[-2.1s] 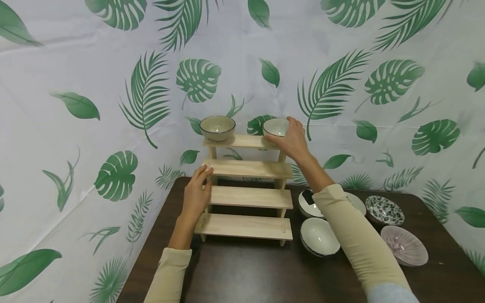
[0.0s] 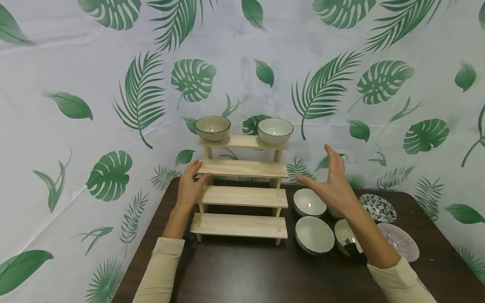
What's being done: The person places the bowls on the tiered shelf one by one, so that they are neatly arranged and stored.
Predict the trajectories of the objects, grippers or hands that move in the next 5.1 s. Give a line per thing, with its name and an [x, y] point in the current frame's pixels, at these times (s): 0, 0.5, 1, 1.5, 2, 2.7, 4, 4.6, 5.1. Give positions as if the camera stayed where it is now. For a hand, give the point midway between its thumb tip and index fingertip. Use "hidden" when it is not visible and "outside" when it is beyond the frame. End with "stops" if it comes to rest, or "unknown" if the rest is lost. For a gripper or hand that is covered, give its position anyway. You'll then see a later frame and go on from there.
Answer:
purple striped bowl: [400, 242] [400, 242] [400, 242] [400, 242] [400, 242] [385, 230] [381, 212] [353, 196] [330, 181]
right hand: [315, 160] [339, 178] [354, 191] [365, 201] [386, 216] [393, 236] [391, 218] [363, 206] [342, 196]

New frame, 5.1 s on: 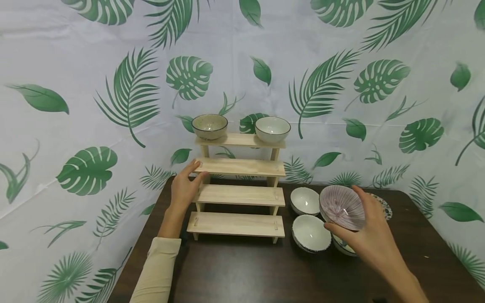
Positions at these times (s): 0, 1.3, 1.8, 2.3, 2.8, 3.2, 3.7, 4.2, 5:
purple striped bowl: [343, 208] [295, 188] [284, 183] [278, 176] [270, 173] [260, 171] [248, 165] [244, 160] [233, 158]
right hand: [343, 203] [297, 185] [287, 182] [280, 174] [272, 170] [262, 168] [250, 163] [246, 160] [235, 158]

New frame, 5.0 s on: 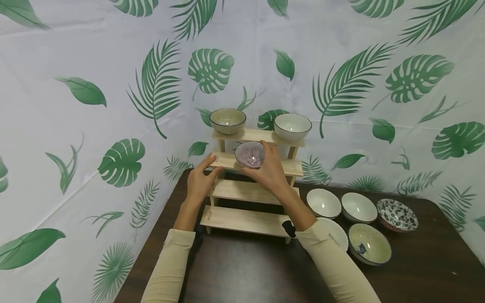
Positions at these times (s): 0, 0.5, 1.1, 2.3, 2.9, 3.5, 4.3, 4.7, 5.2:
purple striped bowl: [250, 155] [240, 154] [228, 154] stops
right hand: [252, 155] [242, 154] [230, 153] [225, 152] [238, 162] [258, 182] [294, 201] [327, 204] [354, 209]

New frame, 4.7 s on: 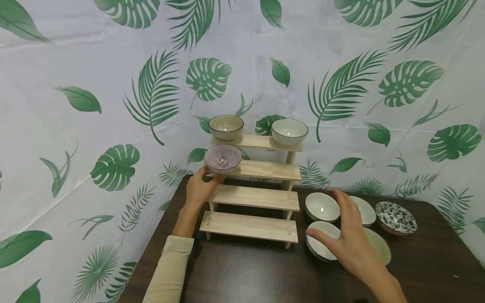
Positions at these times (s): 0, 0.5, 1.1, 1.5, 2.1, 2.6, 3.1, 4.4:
right hand: [324, 207] [351, 211] [373, 210] [390, 209] [407, 212] [401, 213] [397, 213] [406, 215]

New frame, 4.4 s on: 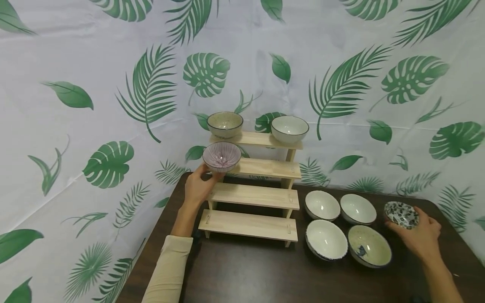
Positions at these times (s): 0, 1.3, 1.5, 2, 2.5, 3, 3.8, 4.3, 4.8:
black and white floral bowl: [401, 215] [389, 212] [388, 213] [389, 215] [380, 215] [361, 204] [335, 189] [326, 185] [316, 180]
right hand: [406, 214] [389, 210] [389, 210] [388, 212] [377, 210] [360, 199] [337, 187] [327, 181] [318, 178]

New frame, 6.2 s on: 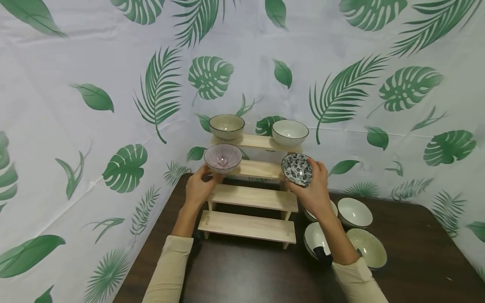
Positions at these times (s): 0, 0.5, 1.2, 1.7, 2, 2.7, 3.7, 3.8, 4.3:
black and white floral bowl: [297, 170] [295, 167] [284, 164] [280, 163] [280, 164] stops
right hand: [299, 169] [299, 166] [287, 164] [284, 163] [283, 164] [298, 179] [339, 213] [343, 216] [359, 230]

